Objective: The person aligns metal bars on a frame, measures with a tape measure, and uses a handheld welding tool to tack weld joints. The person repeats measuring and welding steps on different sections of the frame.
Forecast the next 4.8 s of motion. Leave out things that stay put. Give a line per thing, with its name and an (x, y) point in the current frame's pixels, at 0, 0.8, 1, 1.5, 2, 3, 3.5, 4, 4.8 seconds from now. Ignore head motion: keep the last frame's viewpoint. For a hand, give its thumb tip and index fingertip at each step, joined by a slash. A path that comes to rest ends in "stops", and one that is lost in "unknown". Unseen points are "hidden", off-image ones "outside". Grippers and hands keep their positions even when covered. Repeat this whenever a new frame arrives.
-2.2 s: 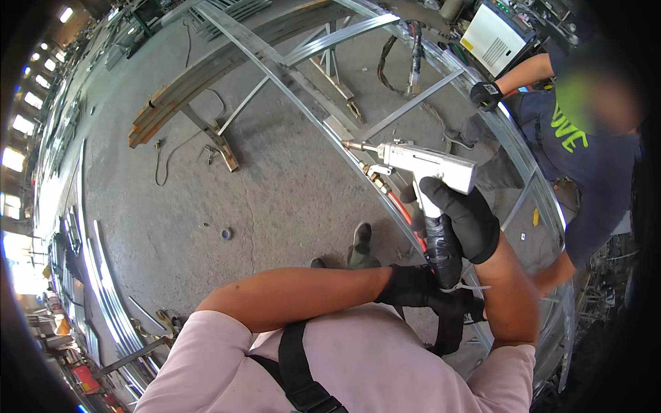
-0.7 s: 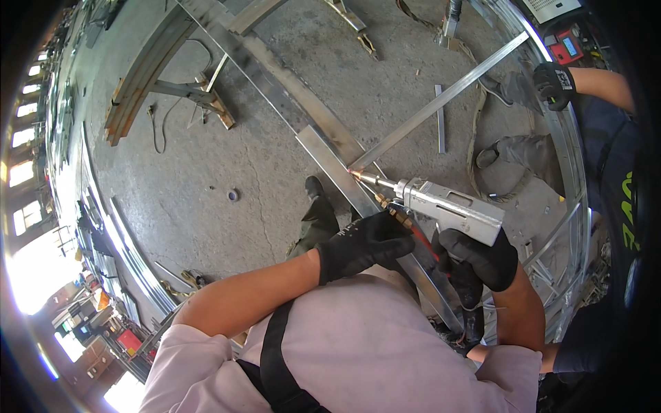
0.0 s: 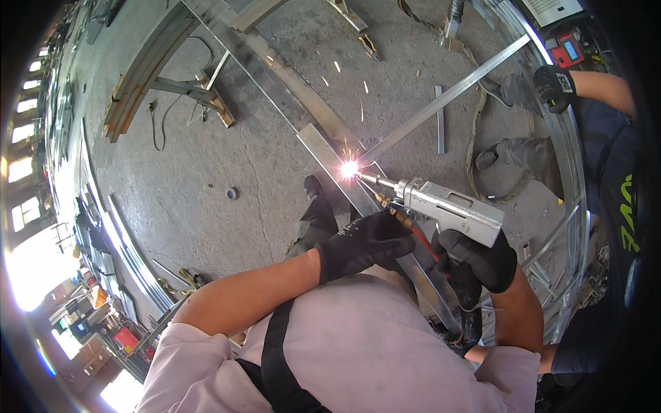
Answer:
silver handheld laser welding gun: (447, 210) (448, 211) (449, 211) (449, 212) (450, 213) (452, 217) (451, 216) (452, 216) (467, 218)
right hand: (448, 237)/(439, 235) (448, 238)/(439, 231) (448, 239)/(439, 232) (450, 239)/(442, 234) (449, 243)/(443, 242) (451, 249)/(442, 235) (449, 246)/(442, 239) (450, 246)/(443, 236) (465, 247)/(452, 232)

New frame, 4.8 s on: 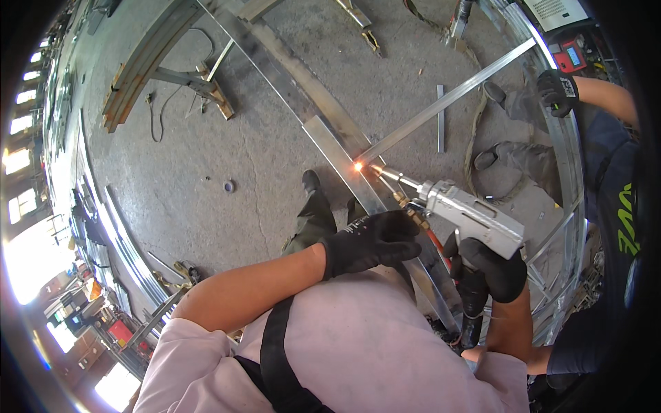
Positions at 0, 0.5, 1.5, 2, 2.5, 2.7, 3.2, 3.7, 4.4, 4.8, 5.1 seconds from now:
silver handheld laser welding gun: (470, 216) (463, 208) (454, 219) stops
left hand: (412, 250)/(415, 228) (405, 244)/(400, 220) (400, 247)/(397, 231) (402, 243)/(397, 228) (404, 237)/(404, 223) stops
right hand: (468, 244)/(455, 230) (465, 231)/(451, 223) (450, 246)/(443, 235) (447, 248)/(440, 228) (447, 246)/(440, 227) (446, 248)/(440, 228) stops

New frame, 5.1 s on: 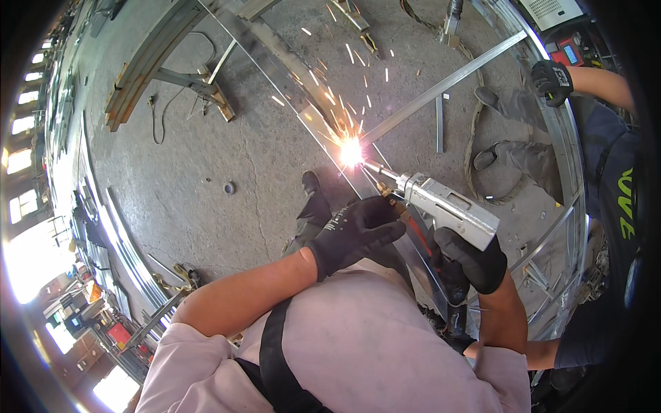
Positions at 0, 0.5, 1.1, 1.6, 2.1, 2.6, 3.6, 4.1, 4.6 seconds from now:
left hand: (404, 228)/(399, 214) (405, 226)/(399, 213) (402, 229)/(398, 215) (403, 229)/(396, 217) (402, 227)/(392, 216) (403, 225)/(392, 217) (399, 225)/(394, 216) (396, 226)/(395, 206) (387, 226)/(384, 198)
right hand: (442, 238)/(436, 221) (443, 239)/(436, 224) (447, 244)/(440, 225) (443, 244)/(437, 227) (441, 239)/(434, 225) (440, 238)/(434, 224) (441, 238)/(434, 225) (449, 237)/(442, 224) (445, 223)/(435, 219)

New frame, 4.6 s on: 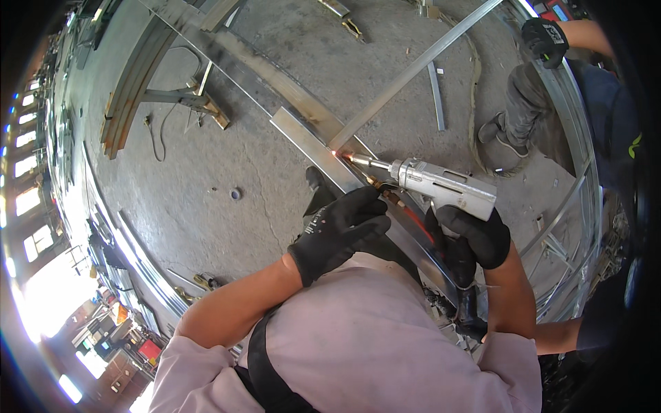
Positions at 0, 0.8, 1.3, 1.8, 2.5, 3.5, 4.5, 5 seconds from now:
silver handheld laser welding gun: (442, 186) (439, 186) (440, 185) (440, 186) (441, 187) (451, 302) (428, 384) (442, 379)
left hand: (382, 222)/(377, 191) (381, 224)/(373, 191) (381, 223)/(374, 192) (382, 223)/(376, 190) (382, 224)/(377, 190) (324, 255)/(331, 221) (360, 275)/(360, 263) (319, 271)/(316, 250)
right hand: (443, 213)/(433, 208) (439, 212)/(430, 210) (439, 214)/(430, 210) (439, 214)/(431, 208) (438, 212)/(431, 207) (431, 326)/(426, 312) (409, 388)/(414, 380) (429, 385)/(427, 376)

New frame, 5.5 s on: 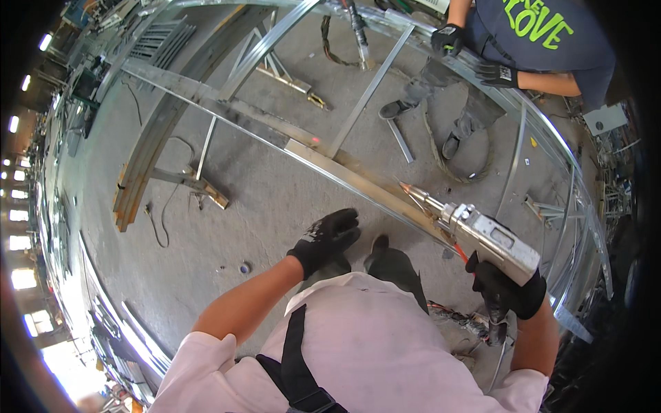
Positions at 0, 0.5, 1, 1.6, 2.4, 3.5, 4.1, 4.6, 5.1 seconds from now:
silver handheld laser welding gun: (493, 243) (430, 152) (416, 151) (414, 153) (416, 161) stops
left hand: (357, 232)/(354, 216) (409, 206)/(406, 193) (411, 206)/(402, 203) (411, 217)/(406, 208) (409, 216)/(403, 205) (408, 221)/(404, 202) (410, 221)/(405, 213) (404, 223)/(402, 213) (404, 224)/(399, 214)
right hand: (482, 268)/(479, 238) (434, 168)/(427, 169) (422, 162)/(415, 170) (421, 167)/(413, 172) (425, 174)/(416, 178) (422, 172)/(413, 176) stops

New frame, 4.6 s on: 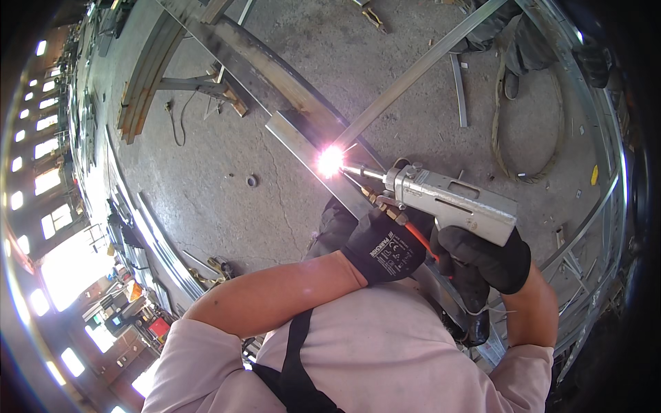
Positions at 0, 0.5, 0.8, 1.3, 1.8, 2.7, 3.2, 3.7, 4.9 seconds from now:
silver handheld laser welding gun: (449, 201) (451, 202) (470, 205) (470, 209) (482, 247) (443, 410) (452, 405) (456, 390) (457, 381)
left hand: (407, 243)/(411, 227) (406, 244)/(408, 226) (412, 245)/(420, 223) (418, 240)/(419, 232) (405, 237)/(401, 227) (412, 182)/(407, 176) (401, 171)/(399, 169) (414, 186)/(407, 180) (419, 196)/(417, 188)
right hand: (444, 245)/(435, 221) (443, 242)/(434, 218) (462, 243)/(451, 231) (462, 244)/(451, 229) (468, 280)/(460, 267) (418, 407)/(448, 410) (433, 405)/(460, 404) (435, 392)/(461, 382) (436, 383)/(461, 372)

